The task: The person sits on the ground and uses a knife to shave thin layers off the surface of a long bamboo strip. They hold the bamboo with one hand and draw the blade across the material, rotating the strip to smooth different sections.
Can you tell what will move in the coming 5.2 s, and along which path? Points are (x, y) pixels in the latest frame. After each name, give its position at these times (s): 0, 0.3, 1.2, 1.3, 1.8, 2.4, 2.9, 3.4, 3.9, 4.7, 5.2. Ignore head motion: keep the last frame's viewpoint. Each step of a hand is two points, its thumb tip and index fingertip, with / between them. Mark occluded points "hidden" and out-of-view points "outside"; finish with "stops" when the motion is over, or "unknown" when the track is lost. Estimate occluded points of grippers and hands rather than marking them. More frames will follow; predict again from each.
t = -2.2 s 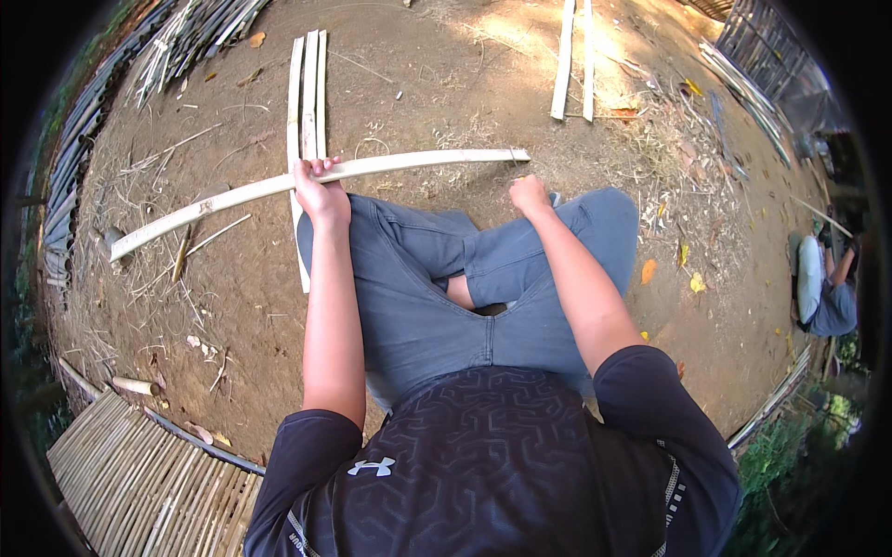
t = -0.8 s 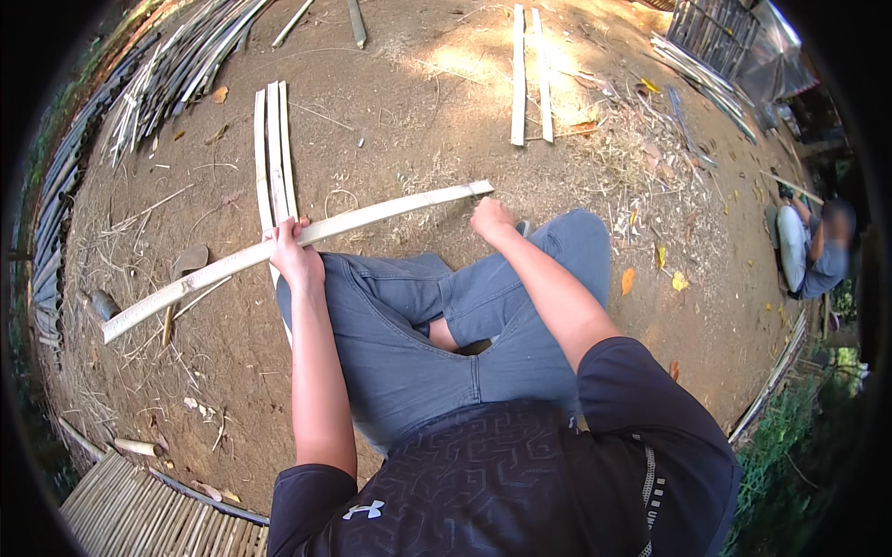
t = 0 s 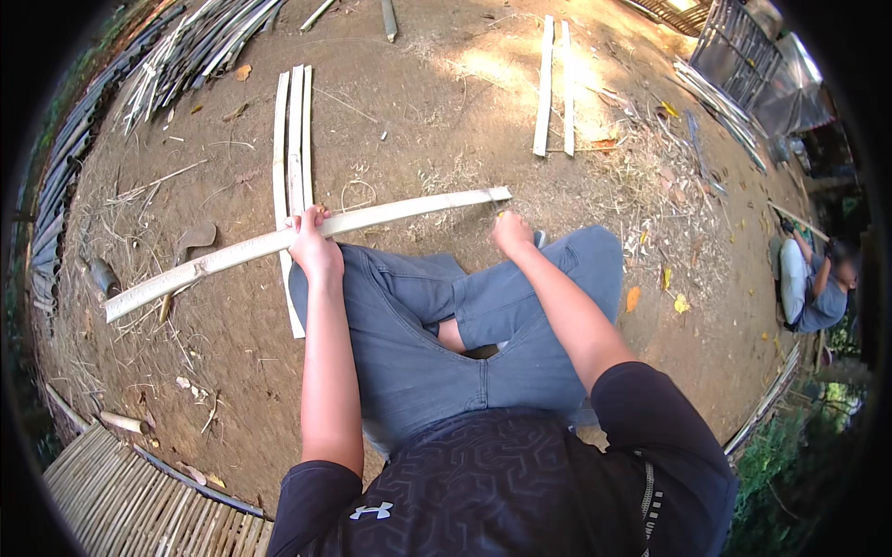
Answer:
long bamboo strip: (326, 227) (333, 220) (378, 120) (407, 112) (341, 152) (324, 163) (330, 157) (349, 162) (306, 147) (329, 127) (362, 100)
yellow-handled knife: (496, 207) (489, 217) (539, 195) (539, 197) (456, 184) (452, 200) (494, 205) (513, 194) (542, 162) (544, 159) (551, 159)
left hand: (318, 205)/(303, 219) (318, 203)/(303, 217) (377, 82)/(364, 94) (416, 76)/(399, 86) (317, 117)/(328, 145) (289, 140)/(300, 159) (283, 141)/(295, 159) (296, 153)/(309, 174) (332, 125)/(346, 147) (347, 106)/(362, 130) (376, 80)/(390, 108)
right hand: (508, 223)/(513, 224) (487, 229)/(493, 233) (541, 203)/(525, 209) (536, 203)/(526, 207) (463, 198)/(461, 205) (455, 211)/(460, 212) (478, 217)/(477, 218) (492, 209)/(491, 218) (541, 176)/(537, 180) (540, 169)/(536, 174) (542, 165)/(534, 167)

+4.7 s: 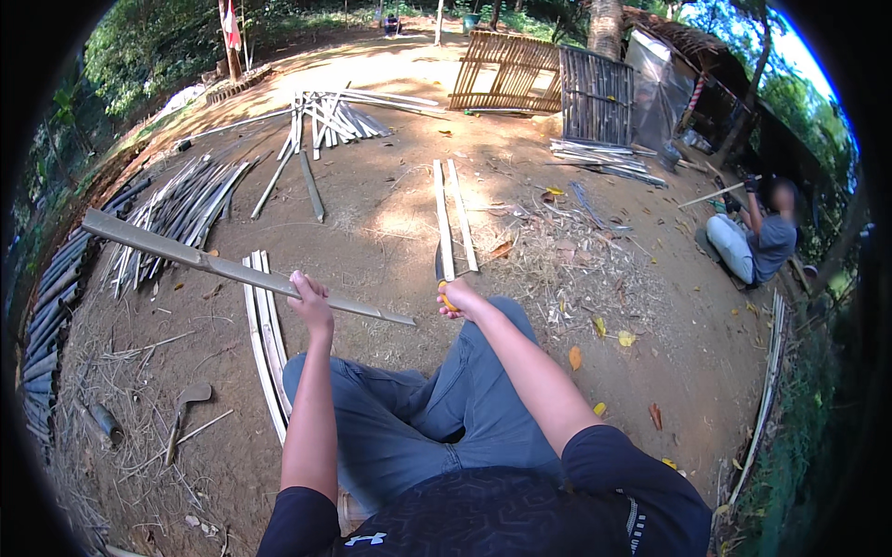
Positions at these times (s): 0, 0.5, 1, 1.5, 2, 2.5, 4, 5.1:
long bamboo strip: (287, 287) (304, 267) (299, 270) (275, 297) (275, 344) (267, 334) (290, 321) (284, 350)
yellow-handled knife: (442, 278) (445, 276) (455, 275) (423, 322) (448, 313) (444, 317) (423, 313) (394, 333)
left hand: (296, 272)/(308, 287) (309, 252)/(321, 269) (294, 250)/(306, 267) (266, 277)/(281, 291) (251, 336)/(267, 342) (258, 337)/(277, 333) (291, 312)/(300, 304) (257, 329)/(271, 349)
right hand: (441, 287)/(441, 292) (440, 284)/(436, 288) (449, 276)/(443, 285) (436, 331)/(438, 338) (449, 331)/(454, 329) (439, 331)/(442, 336) (424, 327)/(429, 329) (399, 338)/(413, 336)

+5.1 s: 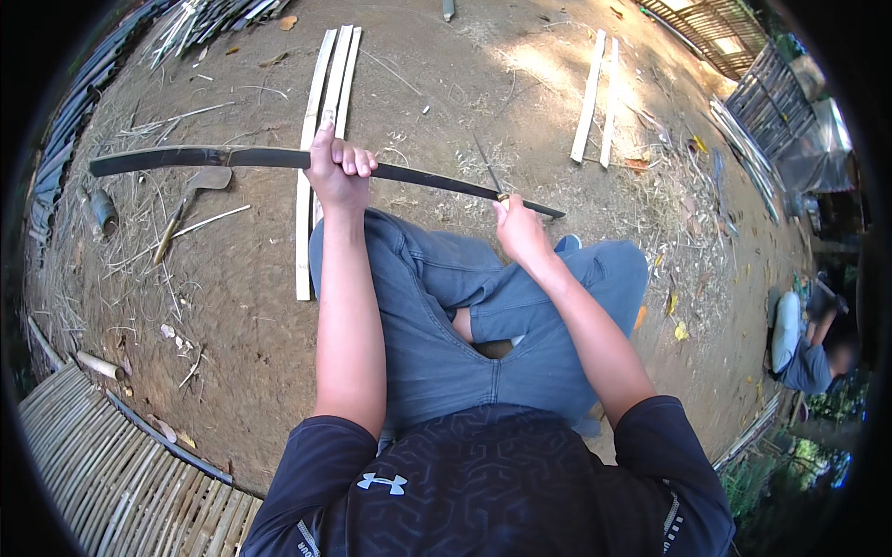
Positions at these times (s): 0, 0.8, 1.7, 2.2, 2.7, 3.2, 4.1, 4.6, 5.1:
long bamboo strip: (351, 164) (368, 168) (367, 169) (367, 159) (367, 162) (368, 162) (340, 166) (323, 172) (345, 167)
yellow-handled knife: (498, 189) (514, 213) (566, 196) (594, 178) (541, 179) (600, 192) (512, 183) (558, 183) (548, 184)
left hand: (320, 124)/(331, 158) (313, 125)/(321, 155) (298, 134)/(311, 158) (298, 139)/(315, 156) (295, 146)/(311, 162) (294, 147)/(312, 160) (240, 192)/(277, 185) (231, 206)/(267, 196) (246, 195)/(284, 188)
right hand: (502, 200)/(516, 204) (513, 221)/(523, 224) (566, 204)/(572, 203) (594, 187)/(606, 185) (543, 184)/(553, 180) (600, 199)/(614, 194) (522, 184)/(529, 190) (554, 192)/(558, 196) (560, 197)/(562, 194)

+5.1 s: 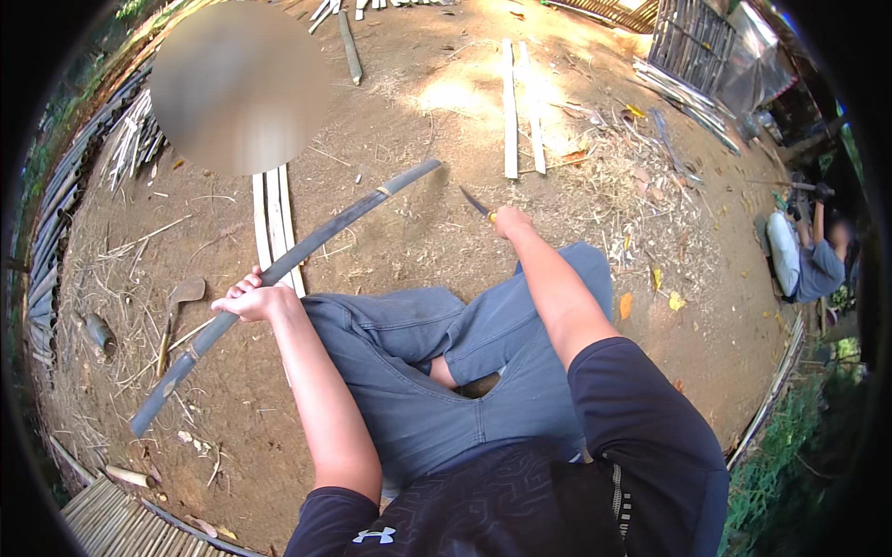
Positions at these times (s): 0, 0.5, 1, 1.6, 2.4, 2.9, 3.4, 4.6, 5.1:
long bamboo strip: (284, 265) (287, 258) (292, 258) (303, 258) (303, 260) (305, 257) (298, 254) stops
yellow-handled knife: (486, 212) (553, 195) (412, 226) (457, 214) (441, 228) (481, 214) (444, 220) (464, 213) (450, 211)
left hand: (210, 311)/(238, 297) (219, 265)/(243, 274) (243, 248)/(262, 271) (256, 255)/(268, 274) (252, 264)/(273, 279) (247, 259)/(271, 273) (236, 252)/(253, 269) (233, 249)/(243, 270) (230, 253)/(237, 273)
right hand: (501, 220)/(503, 216) (560, 203)/(564, 209) (421, 237)/(435, 238) (459, 224)/(471, 228) (445, 233)/(451, 237) (477, 215)/(487, 223) (451, 226)/(464, 227) (470, 218)/(479, 219) (453, 218)/(462, 215)

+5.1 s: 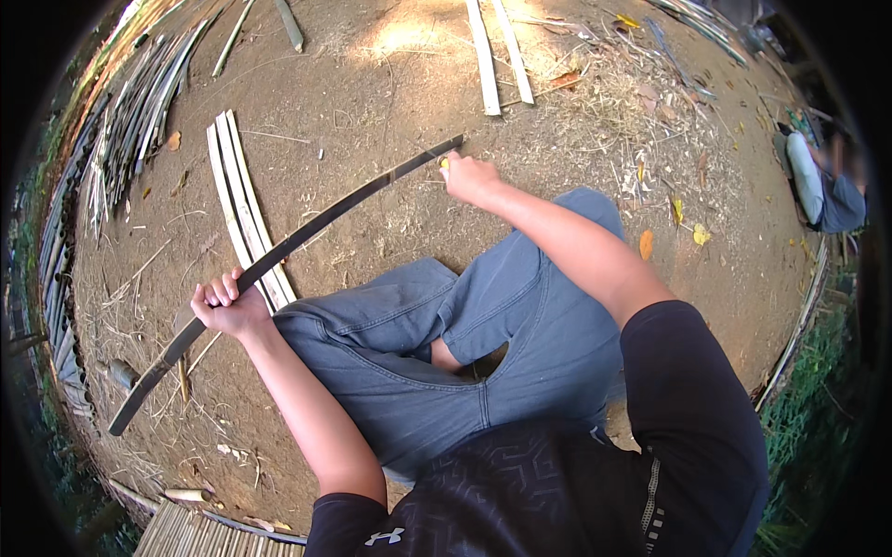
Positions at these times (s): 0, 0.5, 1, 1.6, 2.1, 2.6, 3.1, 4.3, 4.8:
long bamboo strip: (268, 262) (270, 259) (309, 231) (282, 255) (275, 255) (265, 264) (265, 267) (283, 249) (287, 249)
yellow-handled knife: (442, 162) (452, 156) (501, 153) (450, 180) (444, 169) (392, 207) (400, 205) (478, 170) (501, 155)
left hand: (200, 283)/(213, 301) (206, 279)/(219, 293) (220, 258)/(234, 278) (229, 251)/(246, 273) (230, 243)/(248, 263) (232, 244)/(249, 268) (239, 242)/(255, 265) (228, 244)/(245, 266) (229, 249)/(244, 269)
right hand: (446, 170)/(457, 164) (463, 168)/(466, 165) (509, 158)/(514, 158) (456, 200)/(463, 184) (459, 204)/(461, 198) (410, 236)/(415, 223) (434, 232)/(426, 213) (494, 186)/(493, 181) (511, 172)/(510, 167)

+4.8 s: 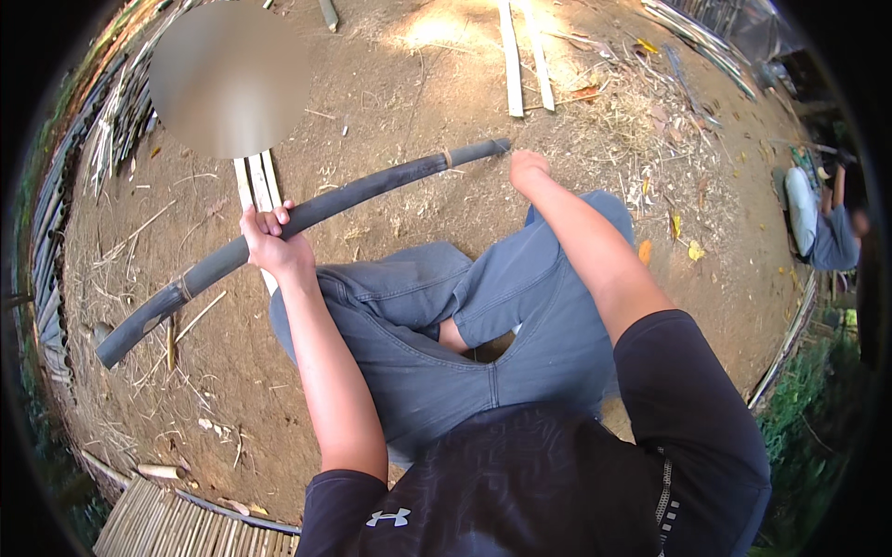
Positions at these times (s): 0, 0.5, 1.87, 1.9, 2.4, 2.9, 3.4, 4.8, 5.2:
long bamboo strip: (307, 214) (313, 182) (463, 27) (462, 27) (470, 1) outside (373, 5) outside outside
yellow-handled knife: (511, 153) (627, 145) (638, 326) (637, 325) (640, 321) (653, 311) (651, 300) (594, 54) (604, 93)
left hand: (246, 208)/(260, 230) (242, 169)/(257, 195) outside outside outside outside outside outside outside
right hand: (520, 170)/(519, 166) (627, 167)/(630, 175) (645, 322)/(642, 323) (645, 321)/(642, 322) (646, 315)/(640, 318) (652, 308)/(652, 312) (643, 303)/(645, 308) (611, 60)/(620, 60) (635, 103)/(635, 106)

